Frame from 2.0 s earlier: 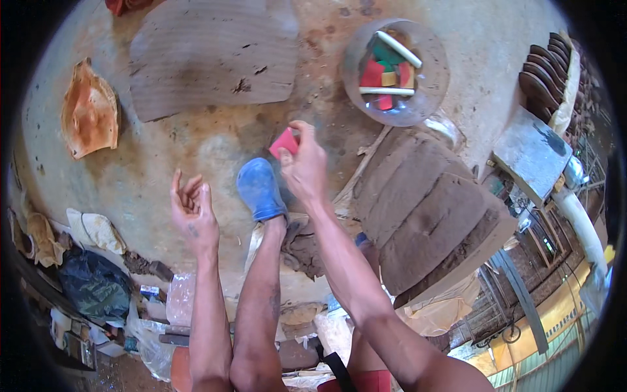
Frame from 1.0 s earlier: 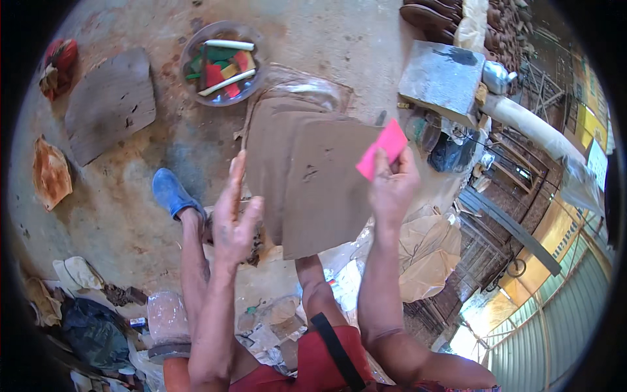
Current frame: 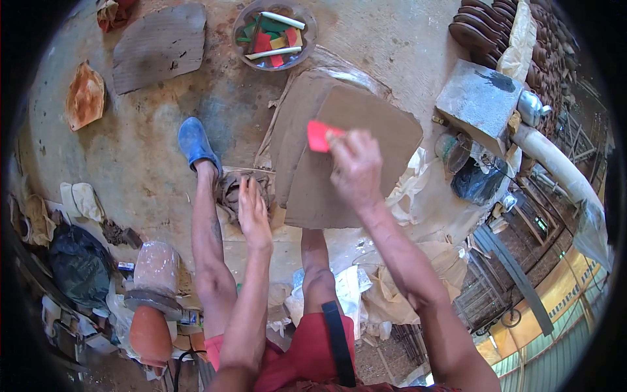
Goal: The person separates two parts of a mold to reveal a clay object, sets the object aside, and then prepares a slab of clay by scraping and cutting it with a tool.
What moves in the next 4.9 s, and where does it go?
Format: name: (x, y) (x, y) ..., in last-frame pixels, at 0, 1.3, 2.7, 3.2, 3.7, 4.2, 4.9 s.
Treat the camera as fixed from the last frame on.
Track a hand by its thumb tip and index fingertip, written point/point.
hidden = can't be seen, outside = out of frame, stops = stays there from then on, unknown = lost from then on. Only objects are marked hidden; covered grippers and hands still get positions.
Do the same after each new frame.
pink plastic scraper: (323, 136) (343, 140) (371, 188) (386, 214) (325, 215) (377, 211) (296, 190)
left hand: (241, 194)/(245, 177) (272, 223)/(314, 202) (323, 222)/(345, 210) (321, 221)/(346, 214) (256, 216)/(291, 210) (257, 206)/(288, 201) (251, 208)/(292, 201)
right hand: (339, 159)/(331, 136) (359, 163)/(352, 148) (380, 200)/(377, 187) (382, 228)/(387, 216) (316, 229)/(321, 220) (372, 209)/(374, 210) (310, 207)/(308, 198)

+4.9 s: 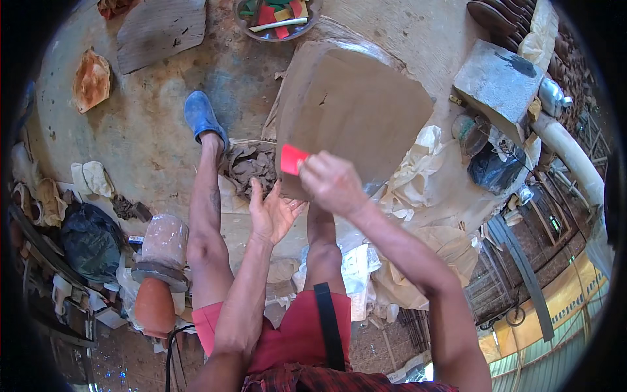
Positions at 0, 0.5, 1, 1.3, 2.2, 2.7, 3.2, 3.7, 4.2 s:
pink plastic scraper: (294, 160) (301, 125) (318, 114) (279, 192) hidden hidden hidden hidden hidden
dark metal bow wire cutter: hidden hidden hidden hidden (423, 137) (476, 182) (488, 176) (515, 122) outside
left hand: (250, 178)/(293, 173) (231, 192)/(265, 179) (247, 191)/(279, 175) (240, 194)/(273, 180) (330, 177)/(318, 146) (494, 129)/(488, 131) (464, 204)/(456, 205) (441, 217)/(440, 188) (262, 71)/(265, 65)
right hand: (308, 179)/(306, 169) (315, 154)/(315, 138) (333, 136)/(328, 124) (295, 206)/(291, 194) (410, 133)/(409, 132) (395, 234)/(414, 223) (428, 248)/(424, 234) (452, 214)/(459, 200) (459, 133)/(478, 114)

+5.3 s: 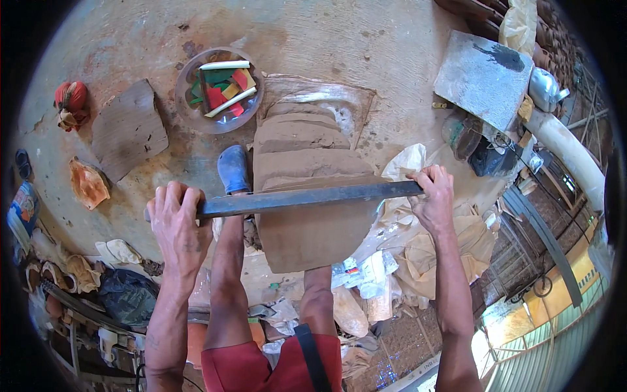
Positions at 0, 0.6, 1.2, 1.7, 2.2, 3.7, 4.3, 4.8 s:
dark metal bow wire cutter: (299, 198) (293, 191) (287, 200) (296, 215) (316, 243) (328, 280) (380, 234) (393, 168)
left hand: (202, 213)/(198, 200) (187, 211)/(188, 189) (196, 217)/(196, 195) (200, 225)/(200, 209) (215, 238)/(214, 222) (259, 280)/(258, 272) (306, 312)/(298, 309) (286, 289)/(272, 275)
right hand: (411, 194)/(411, 177) (402, 199)/(392, 179) (403, 203)/(395, 184) (405, 195)/(403, 183) (401, 215)/(399, 204) (376, 261)/(375, 254) (387, 275)/(391, 269) (368, 162)/(361, 168)

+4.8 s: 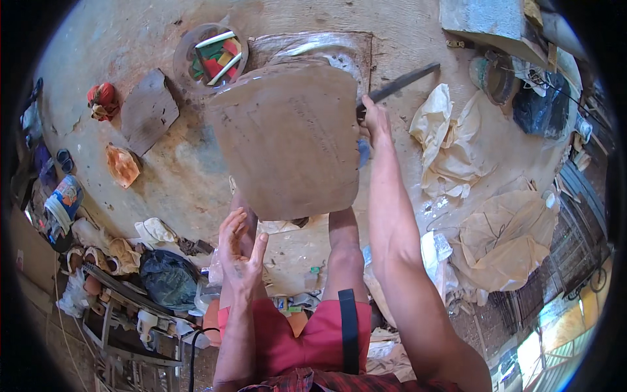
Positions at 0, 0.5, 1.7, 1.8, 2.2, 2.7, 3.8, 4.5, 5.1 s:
rectangular clay slab: (289, 142) (297, 143) (175, 283) (149, 285) (127, 255) (110, 192) (124, 167) stops
left hand: (265, 234)/(246, 212) (248, 210)/(239, 181) (154, 349)/(156, 322) (138, 334)/(139, 310) (126, 264)/(128, 255) (114, 202)/(117, 195) (154, 227)/(146, 222) (179, 225)/(173, 220) (97, 205)/(95, 202)
right hand: (372, 98)/(369, 110) (337, 209)/(330, 201) (251, 236)/(240, 203) (233, 248)/(222, 221) (156, 235)/(162, 223) (122, 180)/(126, 173) (138, 156)/(145, 145) (144, 161)/(148, 158) (77, 162)/(81, 152)

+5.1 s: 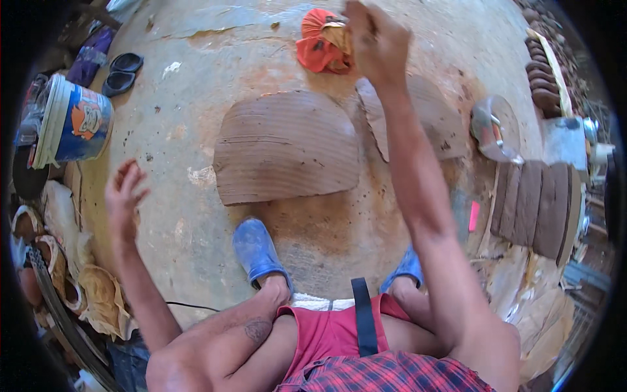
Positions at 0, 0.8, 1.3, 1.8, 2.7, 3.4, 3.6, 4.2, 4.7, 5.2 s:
rectangular clay slab: (286, 149) (286, 149) (286, 149) (288, 145) (299, 193) (306, 190) (308, 189) (307, 189) (307, 190) (313, 189)
left hand: (136, 172)/(132, 164) (138, 292)/(140, 288) (111, 204)/(106, 180) (237, 165)/(219, 151) (249, 181)/(240, 163) (260, 191)/(251, 164) (264, 202)/(246, 168) (263, 207)/(249, 175) (271, 208)/(249, 175) (275, 215)/(254, 179)
right hand: (347, 6)/(349, 16) (465, 71)/(464, 67) (362, 138)/(374, 141) (335, 151)/(352, 136) (346, 170)/(354, 151) (356, 178)/(362, 151) (356, 186)/(367, 149) (359, 185)/(371, 151) (317, 194)/(338, 148) (281, 200)/(292, 139)

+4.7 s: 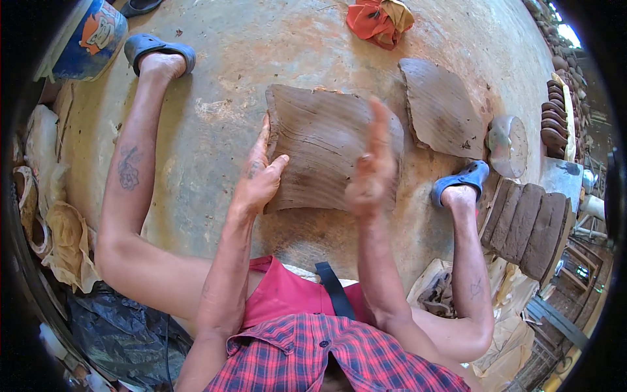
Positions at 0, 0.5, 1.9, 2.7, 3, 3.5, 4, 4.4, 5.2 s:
rectangular clay slab: (328, 149) (336, 147) (329, 152) (334, 160) (306, 154) (320, 156) (316, 151) (333, 148) (314, 152)
orange-stained plaster mold half: (325, 90) (312, 89) (310, 94) (301, 90) (297, 89) (306, 92) (308, 92) (346, 94) (346, 94)
left hand: (286, 158)/(267, 119) (289, 167)/(273, 123) (231, 160)/(262, 147) (245, 137)/(252, 125) (253, 121)/(258, 104) (262, 117)/(264, 101) (254, 115)/(260, 98) (271, 89)/(249, 71) (241, 122)/(258, 108)
right hand: (356, 148)/(384, 108) (314, 144)/(336, 87) (242, 181)/(252, 127) (270, 109)/(329, 78) (327, 75)/(355, 35) (325, 83)/(349, 46) (310, 160)/(320, 101) (417, 163)/(411, 136) (350, 158)/(374, 124)

